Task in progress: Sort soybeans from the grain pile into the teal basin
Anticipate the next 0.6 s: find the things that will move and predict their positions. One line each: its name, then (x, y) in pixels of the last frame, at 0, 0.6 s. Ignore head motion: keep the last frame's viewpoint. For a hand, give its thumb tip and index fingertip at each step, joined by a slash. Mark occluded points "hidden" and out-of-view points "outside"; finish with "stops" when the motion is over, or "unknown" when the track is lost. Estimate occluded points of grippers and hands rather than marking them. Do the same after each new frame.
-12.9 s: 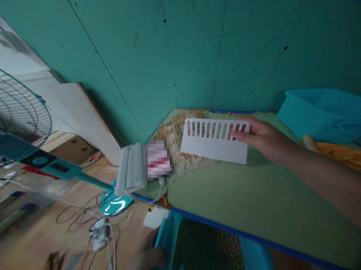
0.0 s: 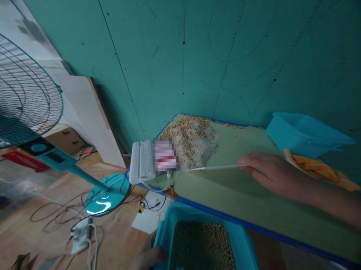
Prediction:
left hand: (164, 254)/(165, 252) (163, 254)/(163, 242)

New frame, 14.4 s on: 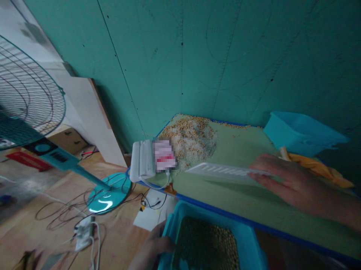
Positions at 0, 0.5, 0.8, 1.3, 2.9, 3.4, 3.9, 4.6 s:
white slotted plastic scraper: (228, 172) (213, 156) (216, 158) (220, 159) hidden (215, 143) (216, 153) (223, 155)
teal basin with beans: (209, 238) (203, 234) (203, 235) (203, 236) (202, 247) (206, 237) stops
left hand: (173, 247)/(183, 223) (168, 250)/(175, 232) (164, 253)/(175, 235) (166, 253)/(174, 233) (171, 241)/(180, 208) (168, 252)/(179, 227) (168, 250)/(180, 226) (170, 249)/(180, 229)
right hand: (255, 179)/(248, 180) (229, 152)/(226, 153) (232, 154)/(229, 155) (236, 155)/(233, 155) unknown

